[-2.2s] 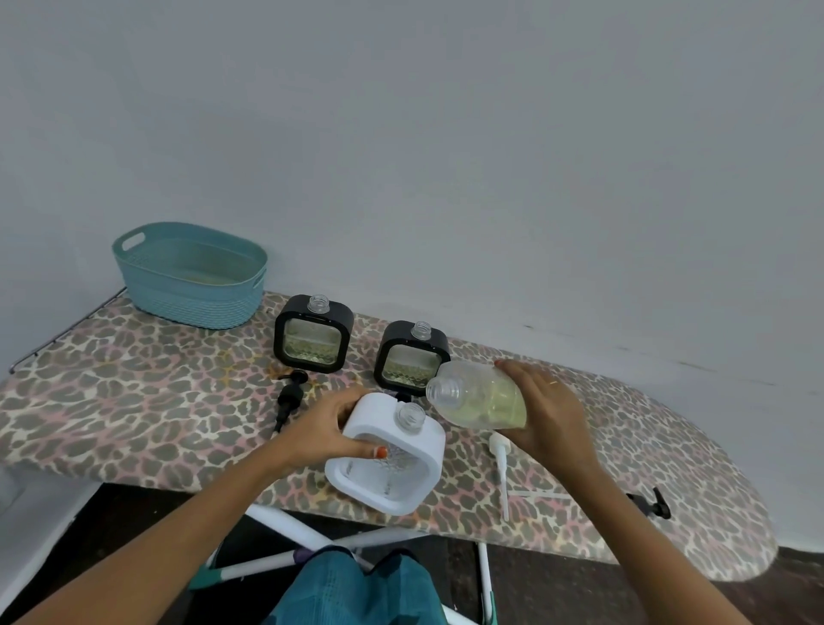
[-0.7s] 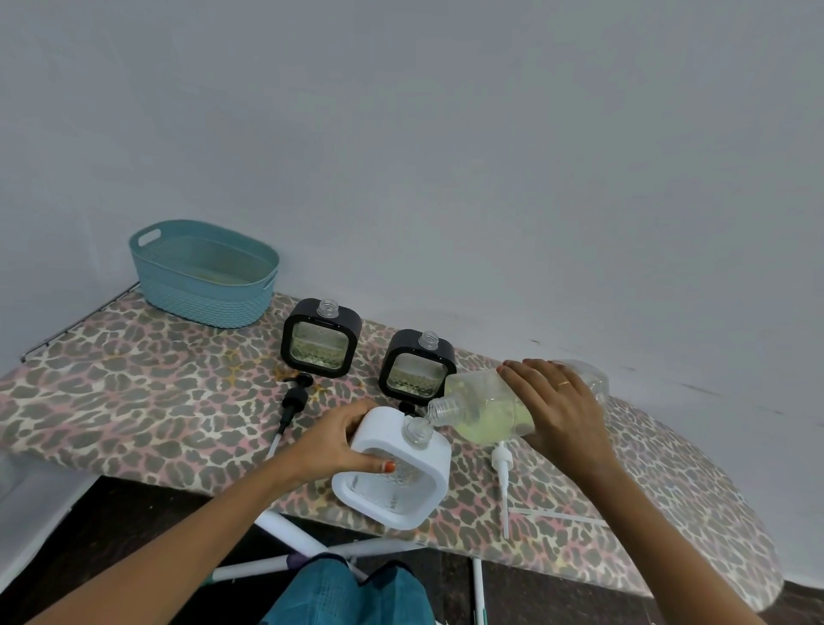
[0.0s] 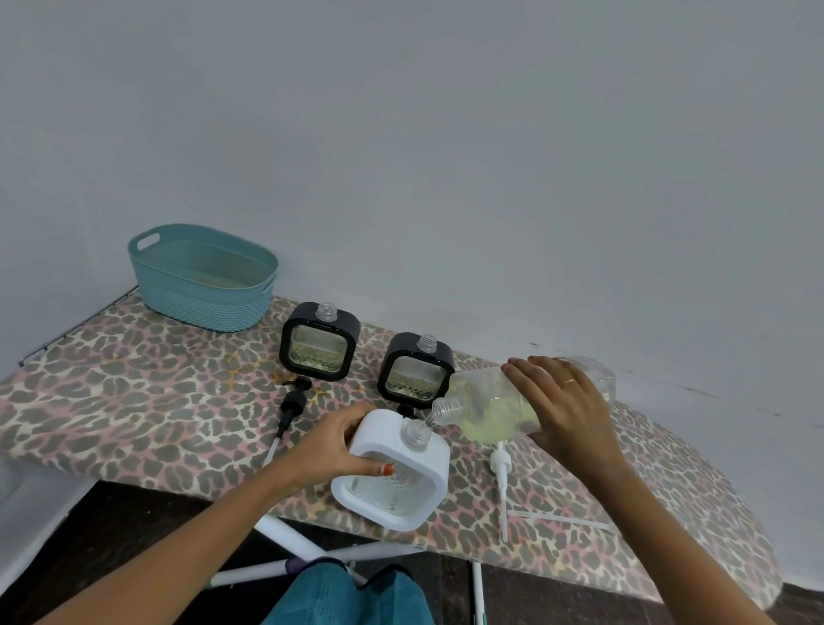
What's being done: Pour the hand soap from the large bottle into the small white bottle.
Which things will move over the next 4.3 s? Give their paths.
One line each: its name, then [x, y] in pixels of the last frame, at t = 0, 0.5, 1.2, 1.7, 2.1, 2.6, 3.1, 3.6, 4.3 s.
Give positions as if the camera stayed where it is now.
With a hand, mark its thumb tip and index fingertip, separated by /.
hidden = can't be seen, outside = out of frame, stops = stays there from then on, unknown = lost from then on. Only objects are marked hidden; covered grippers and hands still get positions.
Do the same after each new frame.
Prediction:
large clear plastic bottle: [521, 397] [527, 395] [533, 393] [534, 393] [536, 392] [540, 390] stops
right hand: [523, 421]/[510, 364] [525, 427]/[513, 363] [535, 420]/[519, 361] [535, 423]/[520, 362] [538, 420]/[522, 360] [548, 407]/[526, 359] [542, 400]/[526, 356] stops

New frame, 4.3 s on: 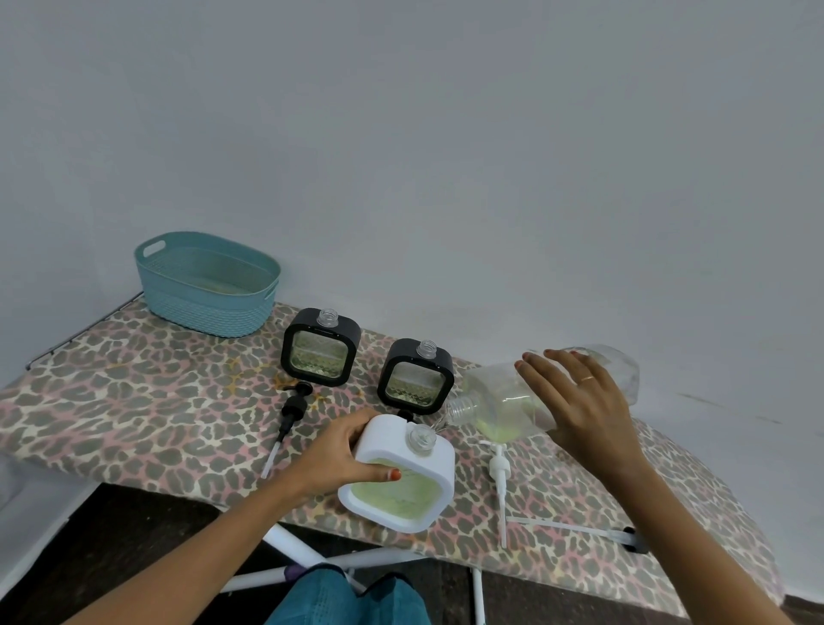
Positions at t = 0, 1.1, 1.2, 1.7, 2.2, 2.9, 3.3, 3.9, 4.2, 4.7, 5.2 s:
large clear plastic bottle: [542, 390] [549, 387] [550, 385] [548, 385] [545, 383] [546, 381] [542, 377] [543, 371] [544, 371] [532, 405] [543, 421]
small white soap bottle: [398, 473] [400, 475] [401, 476] [402, 476] [400, 475] [404, 477] [402, 478] [405, 478] [405, 478] [409, 476] [447, 462]
left hand: [403, 482]/[397, 428] [405, 481]/[401, 430] [408, 478]/[402, 430] [406, 481]/[401, 430] [405, 481]/[401, 429] [409, 480]/[403, 431] [409, 484]/[403, 434] [411, 482]/[405, 434] [413, 481]/[404, 434] [414, 481]/[405, 428] [448, 470]/[435, 416]
right hand: [539, 400]/[526, 360] [540, 392]/[529, 356] [540, 388]/[531, 355] [542, 387]/[526, 357] [541, 384]/[522, 357] [551, 373]/[517, 356] [546, 369]/[512, 352] [554, 358]/[509, 346] [554, 356]/[510, 346] [530, 409]/[509, 372] [517, 451]/[560, 398]

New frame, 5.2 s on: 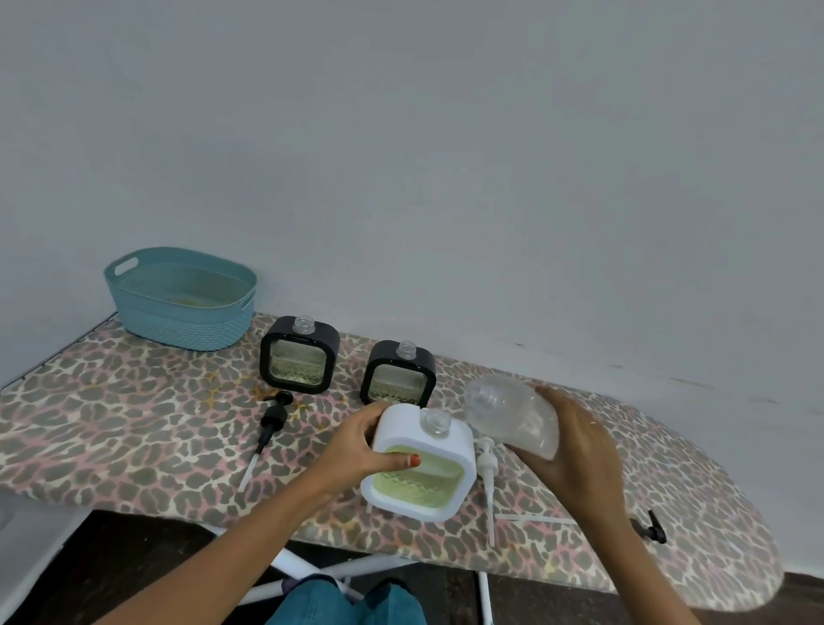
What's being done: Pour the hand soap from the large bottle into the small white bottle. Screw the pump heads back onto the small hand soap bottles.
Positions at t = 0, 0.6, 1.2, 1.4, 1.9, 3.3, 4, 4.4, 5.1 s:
large clear plastic bottle: [515, 415] [606, 463] [630, 448] [618, 421] [599, 416] [579, 431] stops
small white soap bottle: [420, 463] [511, 401] [501, 401] stops
black pump head: [273, 420] [273, 420] [273, 420] [273, 420] [273, 420] [273, 420] [273, 420] [272, 422] [331, 249]
left hand: [422, 471]/[411, 417] [509, 400]/[496, 366] [497, 404]/[487, 371] [496, 409]/[486, 375] [494, 409]/[484, 376] [403, 389]/[397, 345] [285, 340]/[270, 299] [294, 345]/[290, 310] [305, 342]/[302, 315]
right hand: [495, 448]/[537, 390] [581, 468]/[619, 445] [599, 447]/[642, 436] [598, 417]/[636, 405] [591, 413]/[618, 395] [472, 401]/[490, 378] [272, 389]/[295, 395] [256, 408]/[277, 422] [320, 235]/[337, 240]

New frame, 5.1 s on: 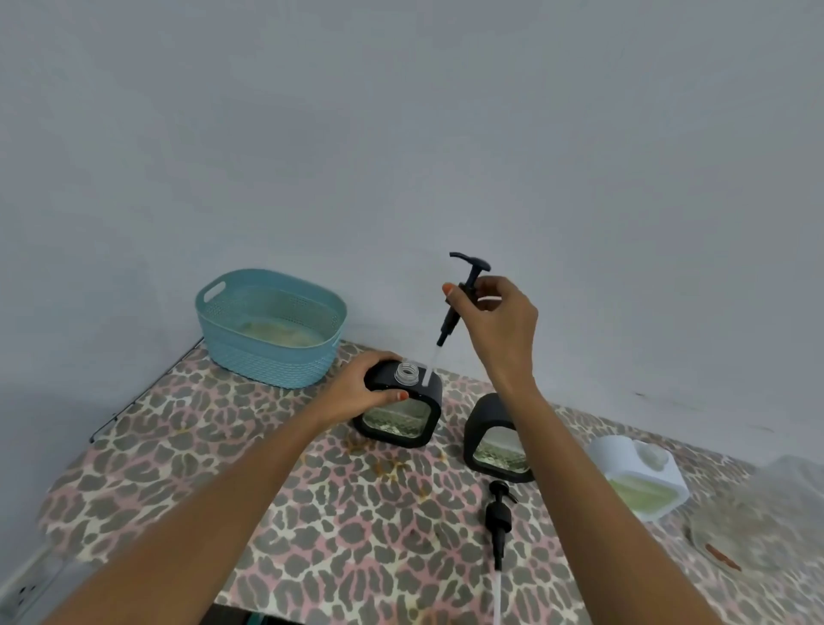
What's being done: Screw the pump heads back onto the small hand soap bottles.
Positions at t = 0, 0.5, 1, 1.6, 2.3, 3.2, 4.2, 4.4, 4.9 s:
black pump head: [461, 299] [424, 332] [409, 363] stops
left hand: [407, 393]/[400, 357] [406, 392]/[402, 355] [403, 394]/[398, 354] [404, 393]/[397, 354] [404, 396]/[398, 354] [406, 396]/[401, 355] [406, 396]/[402, 354] [406, 394]/[404, 356] [380, 394]/[375, 375]
right hand: [448, 281]/[464, 284] [409, 328]/[428, 319] [391, 368]/[410, 354] [404, 375]/[406, 353] [394, 372]/[415, 356] [396, 374]/[393, 354] [390, 363]/[409, 359] [390, 363]/[410, 357] [457, 408]/[457, 406]

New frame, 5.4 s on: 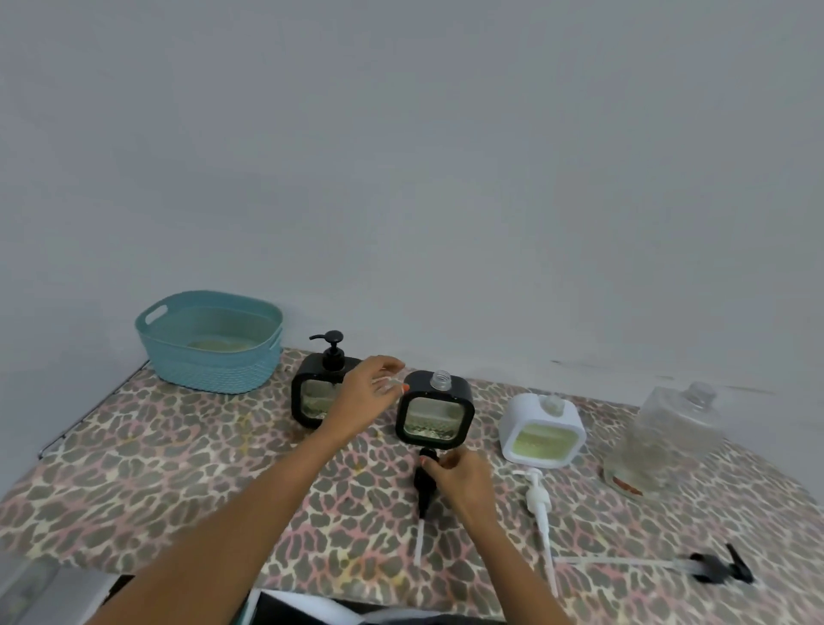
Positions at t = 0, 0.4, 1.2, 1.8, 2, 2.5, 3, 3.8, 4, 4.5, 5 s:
black pump head: [425, 479] [430, 472] [476, 297] [445, 360] [444, 361] [444, 363] [443, 363] [444, 365] stops
left hand: [406, 385]/[404, 366] [436, 401]/[422, 362] [440, 396]/[435, 366] stops
right hand: [422, 456]/[438, 471] [410, 465]/[427, 484] [465, 306]/[476, 296] [435, 377]/[446, 361] [431, 378]/[446, 366] [438, 382]/[442, 366] [443, 383]/[440, 366] [426, 379]/[445, 366] [441, 383]/[436, 362] [426, 380]/[440, 369] [430, 376]/[440, 371]

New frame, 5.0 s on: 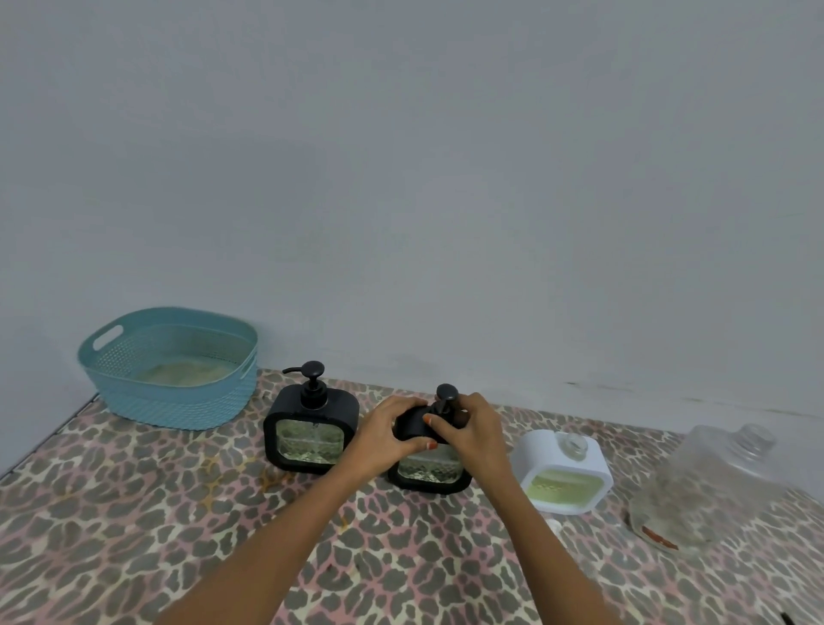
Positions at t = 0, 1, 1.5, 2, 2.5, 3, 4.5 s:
white pump head: [554, 528] [554, 528] [554, 528] [554, 528] [566, 563] [669, 399] [586, 437]
left hand: [437, 436]/[430, 398] [435, 436]/[427, 398] [428, 431]/[419, 401] [512, 458]/[507, 440] [566, 467]/[543, 421] stops
right hand: [428, 411]/[440, 403] [427, 412]/[441, 401] [450, 421]/[462, 395] [579, 499]/[576, 499] [537, 551]/[560, 562] [641, 388]/[662, 378] [554, 440]/[580, 425]

